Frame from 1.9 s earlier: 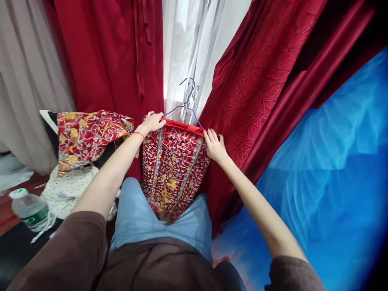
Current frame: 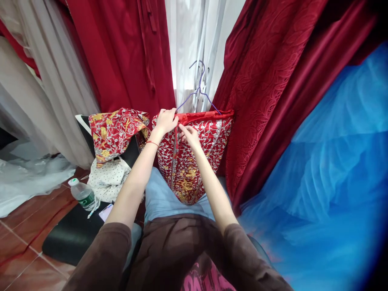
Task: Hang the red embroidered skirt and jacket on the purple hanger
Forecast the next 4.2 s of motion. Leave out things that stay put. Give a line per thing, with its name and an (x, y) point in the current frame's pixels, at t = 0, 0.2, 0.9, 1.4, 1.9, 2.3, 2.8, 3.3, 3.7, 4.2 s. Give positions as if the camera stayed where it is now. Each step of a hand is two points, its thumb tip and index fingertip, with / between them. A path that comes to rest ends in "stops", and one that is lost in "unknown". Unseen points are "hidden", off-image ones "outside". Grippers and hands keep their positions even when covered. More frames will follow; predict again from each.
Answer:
left hand: (177, 116)/(178, 112) (177, 116)/(178, 113) (178, 116)/(178, 112) (176, 116)/(178, 112) (177, 121)/(178, 112) (177, 123)/(179, 113) (176, 123)/(178, 113) (170, 123)/(178, 112) (172, 122)/(178, 111) (178, 121)/(178, 112)

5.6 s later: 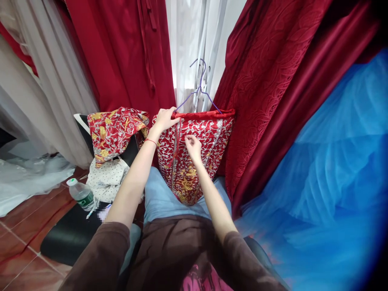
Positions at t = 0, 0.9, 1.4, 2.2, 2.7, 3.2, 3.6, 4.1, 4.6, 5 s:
right hand: (185, 139)/(183, 139) (177, 123)/(176, 125) (175, 127)/(176, 131) (175, 145)/(176, 151) (177, 127)/(175, 134) (175, 129)/(174, 134) (176, 127)/(176, 133) (177, 129)/(178, 133) (174, 146)/(176, 151) (183, 143)/(182, 146)

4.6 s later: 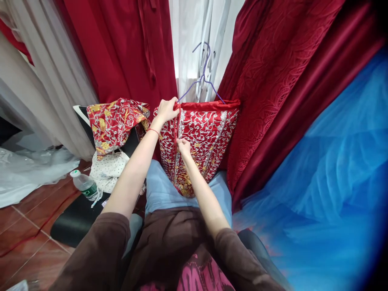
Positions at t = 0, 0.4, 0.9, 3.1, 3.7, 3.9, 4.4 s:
red embroidered skirt: (195, 145) (195, 148) (192, 154) (193, 176) (186, 178) (184, 176) (174, 172)
purple wire hanger: (201, 82) (200, 85) (201, 86) (200, 92) stops
left hand: (178, 109)/(178, 105) (178, 110)/(176, 104) (175, 110)/(175, 103) (198, 160)/(197, 159) (178, 162)/(184, 161) (173, 157)/(179, 154) (164, 158)/(156, 157)
right hand: (175, 140)/(177, 145) (184, 137)/(183, 140) (232, 118)/(230, 117) (203, 154)/(204, 155) (190, 160)/(190, 158) (185, 157)/(189, 160) (166, 146)/(168, 146)

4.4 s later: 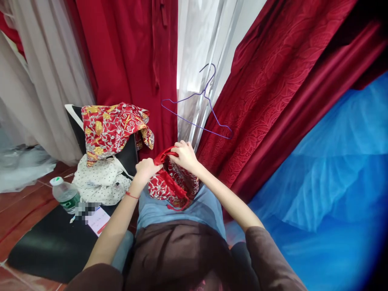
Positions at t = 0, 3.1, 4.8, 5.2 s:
red embroidered skirt: (173, 181) (120, 128) (164, 119) (175, 148)
right hand: (168, 154)/(169, 155) (134, 117)/(119, 103) unknown

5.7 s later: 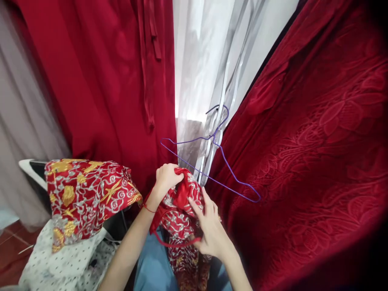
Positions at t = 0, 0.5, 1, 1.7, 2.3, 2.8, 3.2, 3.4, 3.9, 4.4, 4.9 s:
red embroidered skirt: (181, 222) (185, 218) (193, 225) (199, 224) (203, 223) (203, 220) (200, 224) (203, 221) (202, 220) (195, 207) (191, 198)
left hand: (181, 173)/(178, 176) (192, 186)/(185, 179) (187, 208)/(187, 194) (169, 170)/(169, 172) (172, 161)/(172, 163) (169, 158)/(169, 161) (169, 155)/(168, 157) unknown
right hand: (195, 230)/(191, 199) (206, 204)/(196, 195) (235, 195)/(233, 197) (245, 205)/(243, 207) (263, 196)/(261, 200) (242, 176)/(240, 176) (232, 175)/(230, 174) (236, 176)/(233, 170) (241, 178)/(241, 178) (231, 179)/(231, 182) (234, 179)/(235, 180)

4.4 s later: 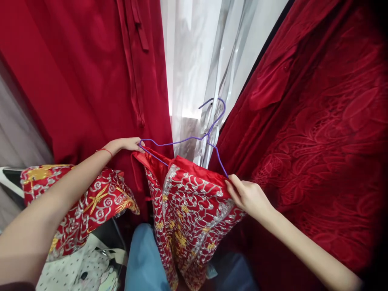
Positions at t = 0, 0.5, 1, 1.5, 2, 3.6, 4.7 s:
red embroidered skirt: (189, 214) (184, 205) (189, 199) (190, 201) (203, 215) (202, 232) (204, 231)
purple wire hanger: (201, 145) (206, 147) (206, 146) (207, 144) (214, 147) (218, 152) (213, 152)
left hand: (146, 144)/(141, 141) (145, 139)/(144, 141) (151, 143)/(145, 143) (163, 148)/(157, 151) (182, 149)/(176, 160) (187, 169)/(182, 165) (189, 172)/(180, 173)
right hand: (228, 183)/(228, 185) (231, 183)/(232, 184) (230, 180)/(233, 182) (238, 177)/(236, 175) (249, 166)/(248, 165) (217, 195)/(219, 198) unknown

